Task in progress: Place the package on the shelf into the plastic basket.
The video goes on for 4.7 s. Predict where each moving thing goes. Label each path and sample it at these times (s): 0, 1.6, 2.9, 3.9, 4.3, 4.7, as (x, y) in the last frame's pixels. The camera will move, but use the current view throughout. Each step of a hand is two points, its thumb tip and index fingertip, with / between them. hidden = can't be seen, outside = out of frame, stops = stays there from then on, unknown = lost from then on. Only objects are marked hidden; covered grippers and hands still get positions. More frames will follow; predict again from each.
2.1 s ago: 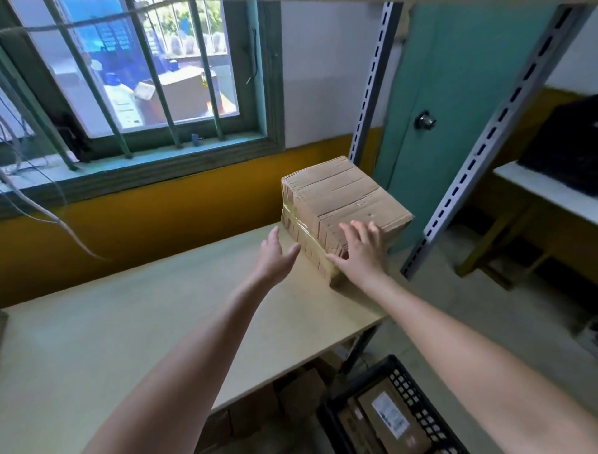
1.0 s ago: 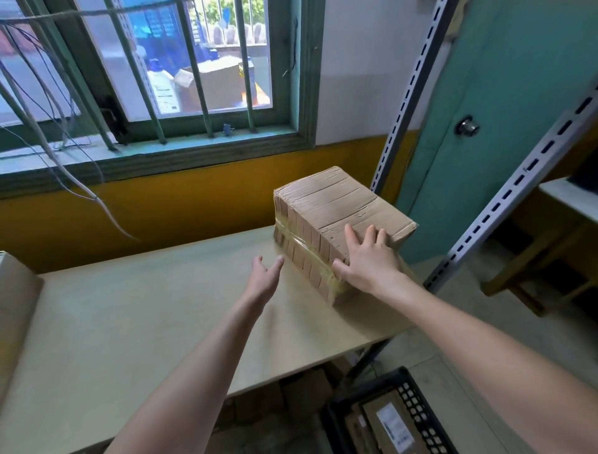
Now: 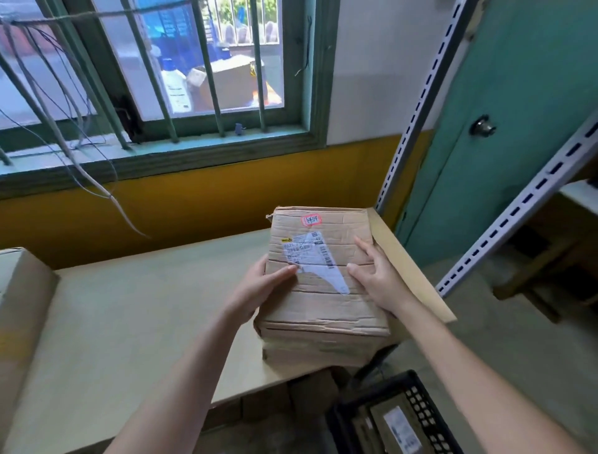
cardboard box with torn white label: (320, 281) outside (441, 453) (416, 429) (421, 435) (421, 435)
left hand: (298, 270)/(293, 253) outside (391, 411)/(380, 416) (386, 435)/(383, 404) (410, 428)/(403, 431) outside/(482, 450)
right hand: (345, 263)/(351, 234) outside outside outside outside outside

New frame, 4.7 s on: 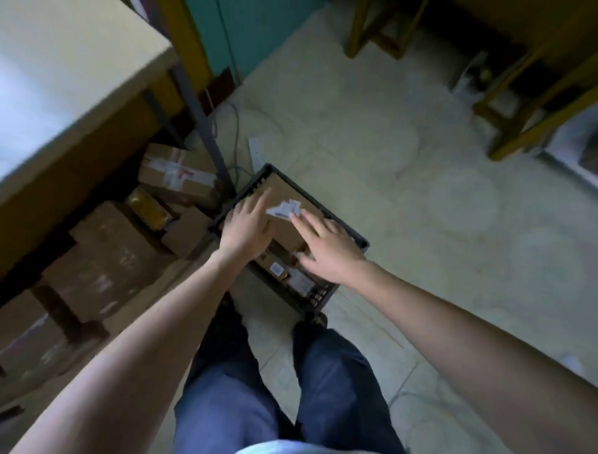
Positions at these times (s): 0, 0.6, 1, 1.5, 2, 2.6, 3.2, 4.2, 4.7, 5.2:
cardboard box with purple-and-white tape: (30, 342) (30, 342) (30, 342) (30, 342) (30, 342) (30, 342) (30, 342) (30, 342) (46, 341) outside
left hand: (268, 219)/(267, 185) outside outside outside (2, 376)/outside outside outside (7, 401)/outside (20, 387)/outside (13, 384)/outside
right hand: (296, 249)/(293, 208) (17, 387)/(12, 329) outside (38, 369)/(24, 355) (46, 366)/(33, 351) (12, 365)/(2, 360) (12, 386)/outside (30, 428)/(6, 407) (43, 350)/(36, 330) (38, 343)/(33, 325)

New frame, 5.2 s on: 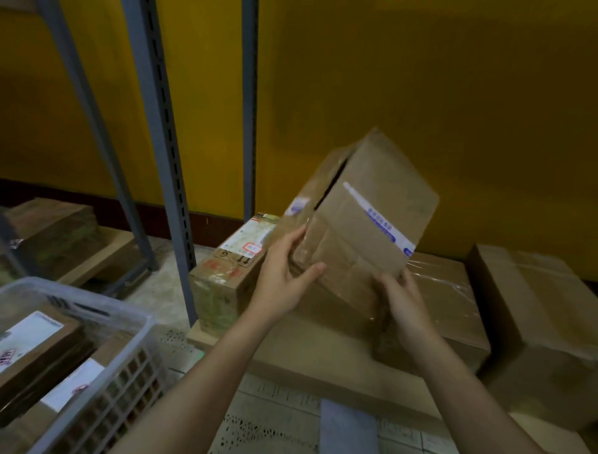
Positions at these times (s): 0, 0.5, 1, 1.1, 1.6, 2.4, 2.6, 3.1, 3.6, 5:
cardboard box with purple-and-white tape: (360, 225) (415, 206) (352, 280) (336, 302) (335, 312) outside hidden hidden hidden hidden
left hand: (325, 262)/(311, 226) (371, 273)/(363, 206) (280, 246)/(277, 230) (283, 245)/(287, 226) (293, 276)/(291, 233) outside unknown
right hand: (371, 269)/(383, 254) (467, 263)/(421, 258) (427, 273)/(411, 272) (424, 267)/(405, 269) (393, 280)/(385, 253) unknown

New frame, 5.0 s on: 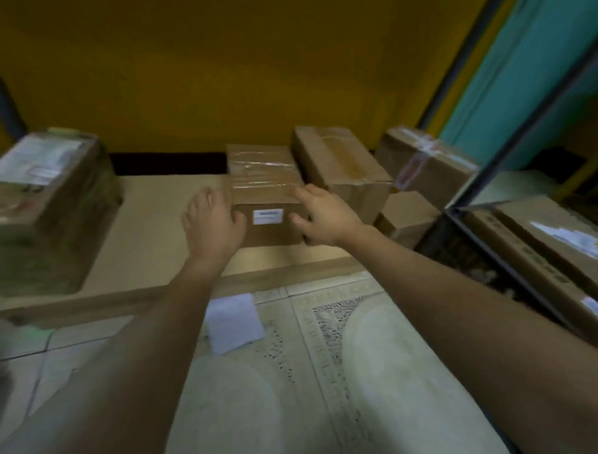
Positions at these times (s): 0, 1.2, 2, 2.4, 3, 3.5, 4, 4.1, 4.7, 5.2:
clear-taped box with white label and small barcode sticker: (264, 192) (222, 216) (223, 212) (228, 216) (210, 131) (514, 155) (552, 201) (545, 194) (538, 195) (538, 195)
cardboard box with green characters: (341, 168) (341, 168) (341, 168) (341, 168) (341, 168) (341, 168) (341, 168) (341, 168) (341, 168) (313, 169)
left hand: (234, 214)/(219, 191) (185, 213)/(196, 226) (176, 185)/(150, 175) (194, 217)/(201, 215) (167, 149)/(158, 126) (512, 99)/(486, 97) (546, 162)/(520, 151) (532, 152)/(511, 144) (372, 169)/(362, 149) (320, 167)/(302, 155)
right hand: (287, 212)/(285, 189) (237, 211)/(252, 192) (268, 216)/(271, 214) (246, 206)/(247, 201) (236, 146)/(274, 113) outside outside outside (412, 170)/(413, 146) (336, 162)/(347, 144)

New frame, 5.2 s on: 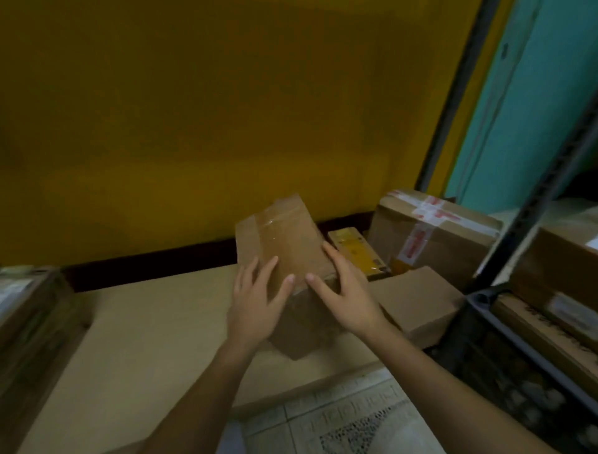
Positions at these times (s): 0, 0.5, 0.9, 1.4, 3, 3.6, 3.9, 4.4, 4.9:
cardboard box with green characters: (288, 271) (261, 300) (282, 295) (278, 252) outside outside outside outside outside
left hand: (290, 275)/(274, 255) (229, 289)/(222, 280) (237, 265)/(254, 270) (240, 300)/(231, 263) unknown
right hand: (305, 272)/(321, 240) (284, 277)/(292, 259) (263, 287)/(254, 279) (306, 272)/(312, 238) unknown

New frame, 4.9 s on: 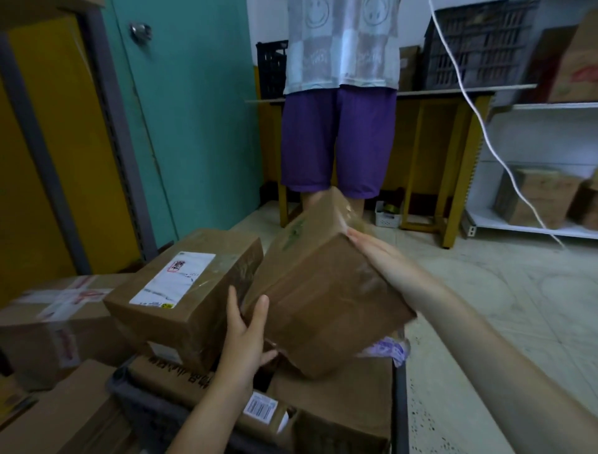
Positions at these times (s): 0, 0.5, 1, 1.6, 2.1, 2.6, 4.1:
cardboard box with green characters: (325, 286) (300, 290) (312, 297) (332, 291) (313, 293) (318, 290) hidden
small plain cardboard box with shipping label: (64, 412) (64, 412) (64, 412) (64, 412) (64, 412) hidden (25, 429)
left hand: (263, 294)/(231, 282) (268, 286)/(237, 274) (263, 289)/(208, 301) (256, 250)/(245, 252) (226, 285)/(213, 264) (121, 294)/(113, 264) outside
right hand: (344, 233)/(335, 232) (324, 262)/(323, 253) (381, 221)/(385, 232) (399, 250)/(401, 235) (380, 261)/(391, 240) (191, 265)/(197, 235) outside/(52, 411)

